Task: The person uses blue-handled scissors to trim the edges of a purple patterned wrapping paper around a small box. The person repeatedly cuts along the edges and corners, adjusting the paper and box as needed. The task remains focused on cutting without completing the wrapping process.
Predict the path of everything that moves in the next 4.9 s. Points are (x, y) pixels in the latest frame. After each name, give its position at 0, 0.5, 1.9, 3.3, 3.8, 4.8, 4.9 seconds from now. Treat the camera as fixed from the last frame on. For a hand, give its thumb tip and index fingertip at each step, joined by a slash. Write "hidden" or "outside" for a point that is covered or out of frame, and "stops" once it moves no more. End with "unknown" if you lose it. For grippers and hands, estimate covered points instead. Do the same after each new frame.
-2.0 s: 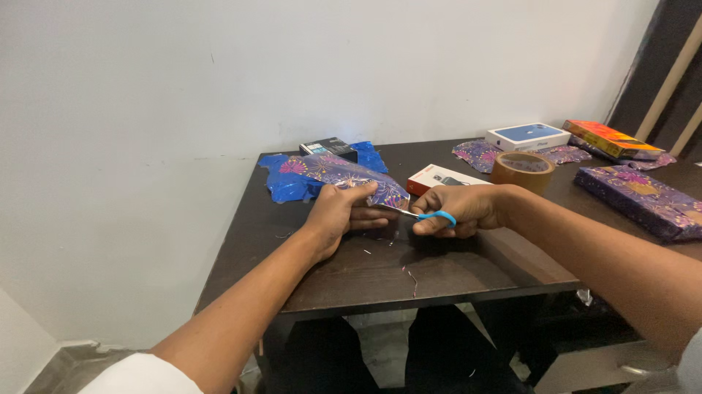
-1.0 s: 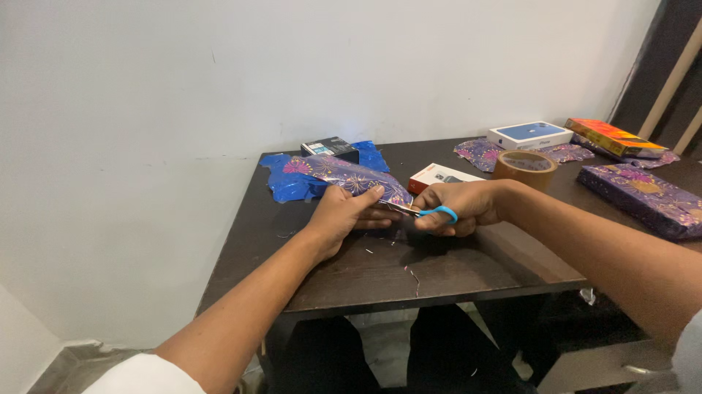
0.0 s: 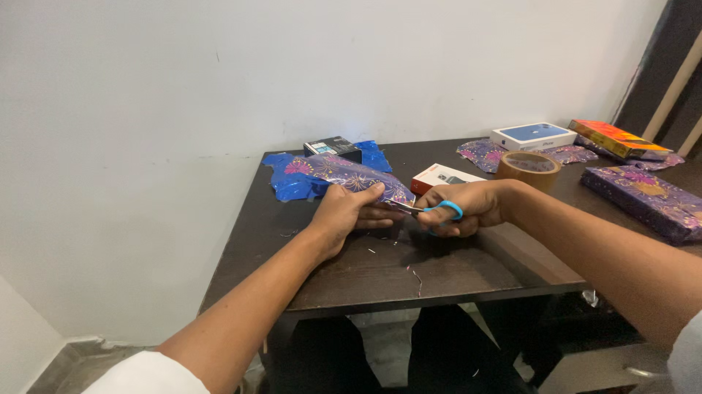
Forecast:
left hand: (380, 184)/(391, 195) (382, 184)/(390, 195) (384, 184)/(394, 195) (380, 181)/(395, 196) (379, 181)/(394, 196) (395, 194)/(398, 198) (397, 201)/(400, 197)
right hand: (418, 216)/(435, 223) (418, 219)/(433, 222) (413, 219)/(442, 220) (414, 219)/(445, 221) (413, 230)/(440, 224) (409, 230)/(435, 212) (405, 237)/(429, 216)

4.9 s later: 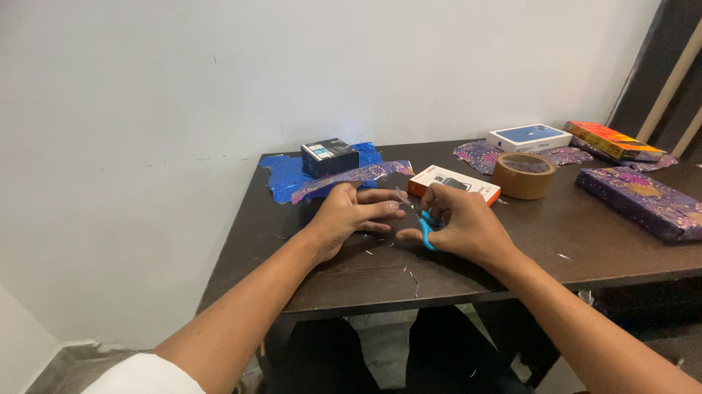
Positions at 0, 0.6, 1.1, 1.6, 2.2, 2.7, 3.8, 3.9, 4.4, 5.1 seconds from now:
blue-handled scissors: (422, 221) (421, 222) (423, 219) (438, 201) (467, 195) (533, 202) (424, 220) (424, 220) (430, 224) (437, 221)
left hand: (395, 203)/(398, 199) (392, 200)/(388, 183) (391, 201)/(387, 183) (392, 202)/(389, 180) (392, 206)/(389, 178) (388, 201)/(387, 180) (394, 202)/(398, 203) (396, 204)/(398, 205) (402, 208)/(402, 208) (393, 192)/(399, 197)
right hand: (402, 239)/(427, 218) (402, 245)/(426, 221) (404, 240)/(427, 223) (410, 215)/(420, 213) (433, 199)/(448, 199) (499, 192)/(512, 199) (435, 230)/(438, 205) (440, 229)/(439, 206) (443, 245)/(442, 217) (448, 248)/(454, 221)

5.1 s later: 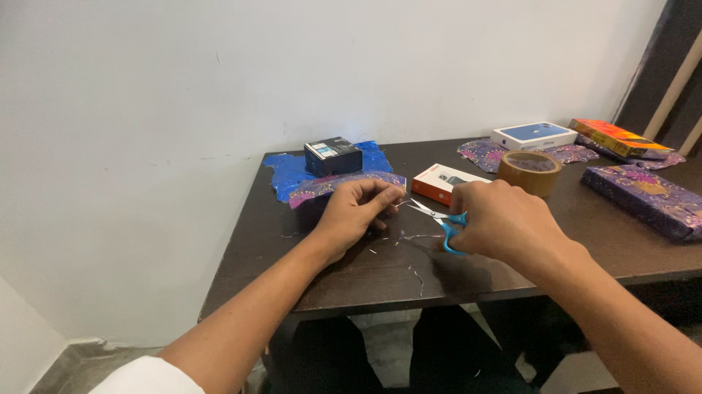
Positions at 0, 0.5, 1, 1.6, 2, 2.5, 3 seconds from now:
blue-handled scissors: (442, 220) (439, 227) (444, 230) (444, 225) (463, 212) (421, 210) (454, 181)
purple patterned wrapping paper: (348, 183) (350, 186) (352, 193) (350, 193) (345, 193) (350, 193) (381, 173)
left hand: (397, 191)/(403, 196) (404, 212)/(408, 210) (409, 233)/(408, 235) (408, 215)/(408, 221) (408, 210)/(416, 209) (415, 218)/(417, 221) (410, 207)/(416, 214)
right hand: (453, 247)/(459, 220) (459, 249)/(452, 222) (463, 251)/(448, 217) (458, 256)/(452, 212) (466, 235)/(472, 211) (407, 226)/(413, 192) (435, 170)/(453, 173)

